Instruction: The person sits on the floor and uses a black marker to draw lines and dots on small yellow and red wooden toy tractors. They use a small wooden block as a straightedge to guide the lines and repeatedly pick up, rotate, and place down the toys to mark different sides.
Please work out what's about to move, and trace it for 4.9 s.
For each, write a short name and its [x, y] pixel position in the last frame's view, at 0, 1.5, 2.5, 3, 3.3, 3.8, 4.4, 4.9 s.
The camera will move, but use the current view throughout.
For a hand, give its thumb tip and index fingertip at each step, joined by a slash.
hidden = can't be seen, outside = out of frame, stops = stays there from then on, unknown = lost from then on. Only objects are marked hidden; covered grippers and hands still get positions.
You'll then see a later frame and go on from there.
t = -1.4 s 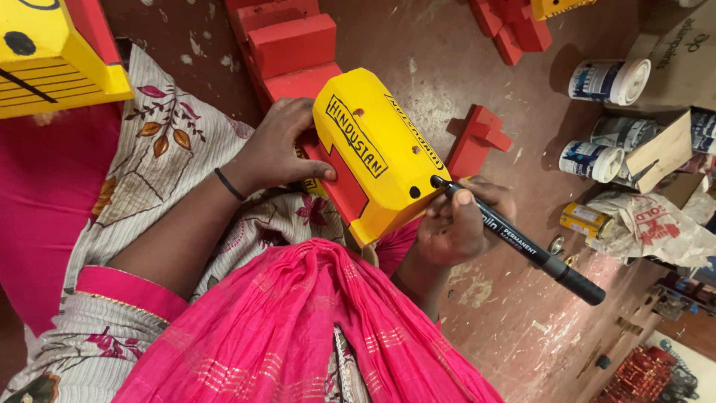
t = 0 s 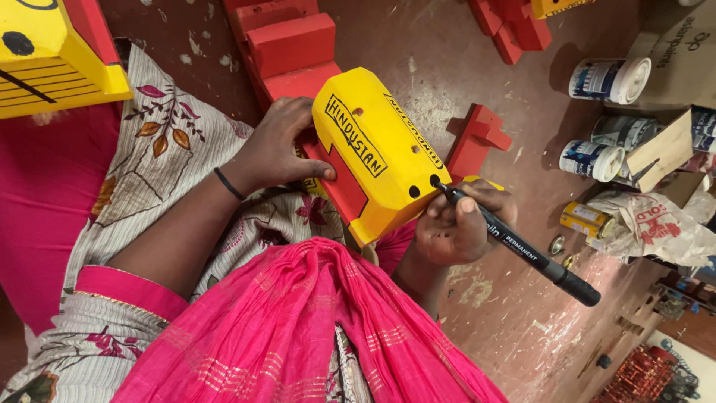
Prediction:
black permanent marker: [520, 245] [509, 253] [514, 245] [493, 229] [474, 242] [482, 257] [510, 240] [514, 239]
left hand: [339, 179]/[334, 110] [340, 179]/[336, 110] [341, 179]/[335, 110] [340, 171]/[327, 106] [316, 150]/[299, 115] [289, 162]/[276, 134] [285, 163]/[273, 145] [283, 163]/[270, 145]
right hand: [474, 203]/[478, 196] [451, 209]/[458, 197] [460, 213]/[462, 202] [500, 195]/[500, 166] [482, 209]/[488, 183] [441, 213]/[453, 195] [446, 193]/[452, 187] [446, 200]/[449, 191]

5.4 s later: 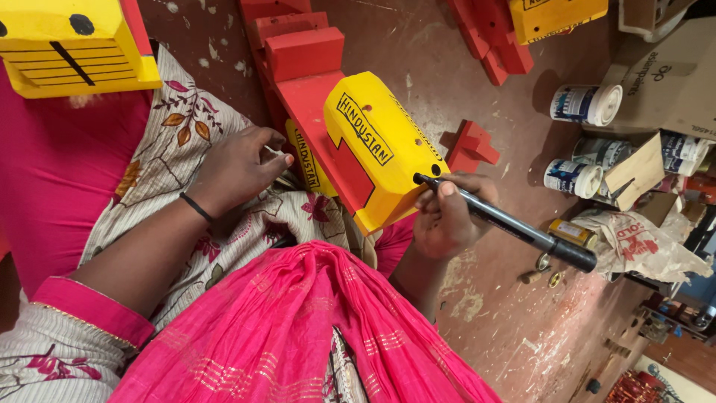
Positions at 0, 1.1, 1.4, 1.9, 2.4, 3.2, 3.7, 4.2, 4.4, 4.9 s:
black permanent marker: [509, 224] [463, 297] [449, 307] [385, 217] [379, 236] [411, 235] [430, 234] [373, 226] [367, 226] [365, 294]
yellow and red wooden toy tractor: [354, 134] [354, 134] [354, 134] [350, 136] [339, 157] [355, 140] [355, 138] [348, 137] [347, 139] [354, 134]
flat wooden straightedge block: hidden hidden [279, 185] [260, 163] [268, 113] [328, 76] [296, 164] [296, 143] [295, 133] [343, 189]
left hand: [292, 160]/[280, 144] [279, 241]/[284, 213] [272, 215]/[280, 199] [234, 171]/[219, 165] [282, 159]/[283, 129] [330, 102]/[328, 86] [316, 213]/[311, 196] [316, 187]/[314, 172] [311, 181]/[305, 168] [344, 232]/[324, 235]
right hand: [452, 186]/[455, 182] [451, 281]/[444, 243] [434, 286]/[427, 257] [359, 202]/[409, 177] [353, 226]/[385, 188] [373, 176]/[363, 148] [432, 201]/[433, 182] [382, 194]/[389, 178] [375, 193]/[383, 179] [343, 254]/[388, 253]

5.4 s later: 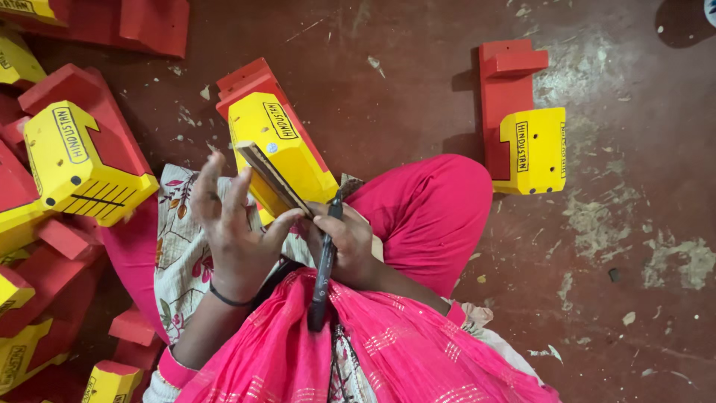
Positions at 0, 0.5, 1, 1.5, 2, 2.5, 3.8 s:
black permanent marker: [327, 263] [320, 258] [322, 258] [387, 182] [376, 182] [370, 176] [374, 203]
left hand: [302, 212]/[249, 170] [297, 205]/[251, 130] [294, 211]/[238, 139] [296, 212]/[244, 135] [300, 208]/[270, 151] [314, 206]/[269, 152] [322, 215]/[276, 152]
right hand: [305, 223]/[322, 217] [293, 223]/[315, 221] [301, 231]/[317, 209] [332, 178]/[330, 169] [328, 174]/[325, 161] [315, 175]/[319, 166] [313, 193]/[320, 184]

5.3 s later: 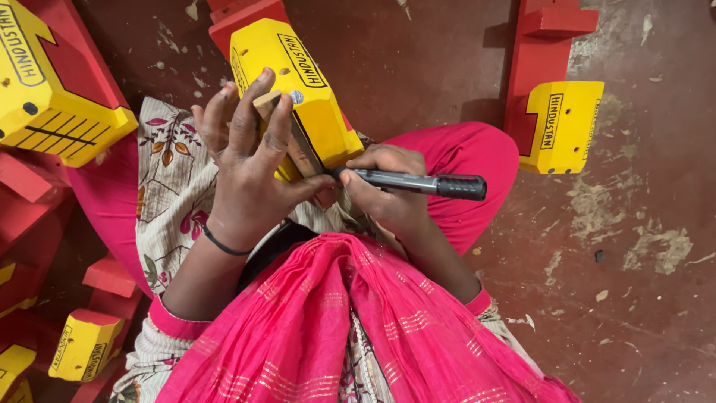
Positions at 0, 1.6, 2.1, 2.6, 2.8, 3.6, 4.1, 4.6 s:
black permanent marker: [407, 181] [601, 162] [677, 193] [585, 225] [617, 238] [481, 159] [420, 124] hidden
yellow and red wooden toy tractor: [283, 78] [289, 93] [289, 93] [289, 93] [289, 93] [304, 82] stops
flat wooden straightedge block: [295, 148] hidden hidden hidden [127, 160] [240, 137] hidden hidden
yellow and red wooden toy tractor: [554, 85] [570, 110] [619, 152] [565, 140] stops
right hand: [343, 176]/[352, 169] [561, 165]/[623, 153] [614, 201]/[690, 194] [600, 199]/[607, 195] [629, 230]/[650, 192] [323, 110]/[318, 99] [412, 94]/[409, 94] [319, 104]/[321, 98]

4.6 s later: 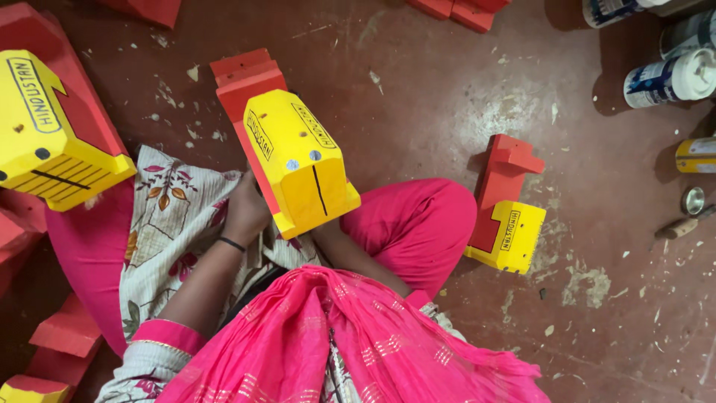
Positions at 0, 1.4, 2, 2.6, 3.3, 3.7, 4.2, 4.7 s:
black permanent marker: hidden [424, 188] [426, 185] [461, 163] [352, 117] [341, 122] [387, 114] [336, 138]
yellow and red wooden toy tractor: [290, 146] [283, 128] [281, 124] [282, 123] [273, 123] stops
flat wooden straightedge block: hidden [334, 180] [340, 176] [339, 173] [328, 175] [322, 178] [334, 176] [317, 179]
left hand: [293, 182]/[275, 154] [286, 189]/[257, 160] [320, 183]/[292, 138] [321, 185]/[305, 131] [325, 183]/[302, 128] [322, 182]/[302, 128] [324, 185]/[303, 130] [321, 179]/[302, 129]
right hand: [303, 163]/[304, 157] [391, 181]/[422, 167] [395, 175]/[421, 165] [450, 153]/[455, 128] [307, 151]/[311, 138] [301, 159]/[303, 147] [350, 152]/[354, 140] [298, 166]/[302, 151]

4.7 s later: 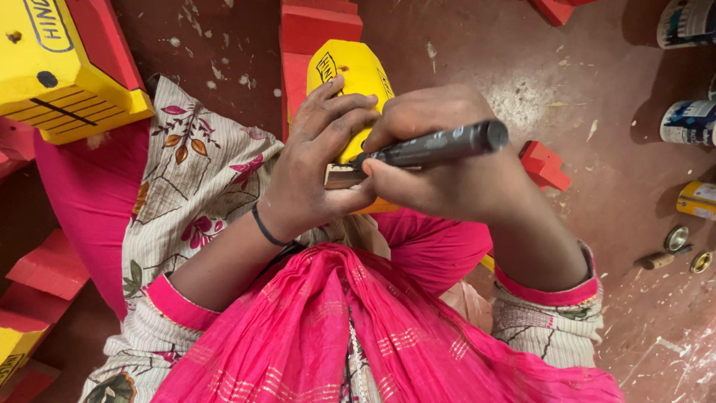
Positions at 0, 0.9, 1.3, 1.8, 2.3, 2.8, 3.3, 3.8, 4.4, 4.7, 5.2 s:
black permanent marker: [425, 149] [432, 143] [432, 157] [564, 149] [490, 186] [489, 186] [494, 189] [547, 213] [436, 170] [436, 164] [492, 174]
flat wooden straightedge block: [375, 177] [360, 179] [361, 179] [401, 177] [394, 180] [393, 182] [396, 185] [401, 185] [375, 186] [374, 185] [395, 185]
left hand: [377, 176]/[373, 117] [378, 181]/[373, 119] [377, 182]/[372, 121] [378, 184]/[371, 121] [372, 184]/[358, 114] [373, 188]/[363, 118] [383, 199]/[372, 123] [383, 192]/[373, 124] [381, 188]/[374, 123] [381, 188]/[375, 124] [388, 191]/[375, 122]
right hand: [372, 169]/[381, 154] [369, 169]/[381, 155] [379, 177]/[394, 161] [478, 146]/[488, 130] [461, 178]/[475, 155] [458, 176]/[474, 153] [464, 180]/[480, 159] [505, 199]/[507, 173] [376, 180]/[384, 164] [377, 178]/[383, 163] [417, 184]/[426, 170]

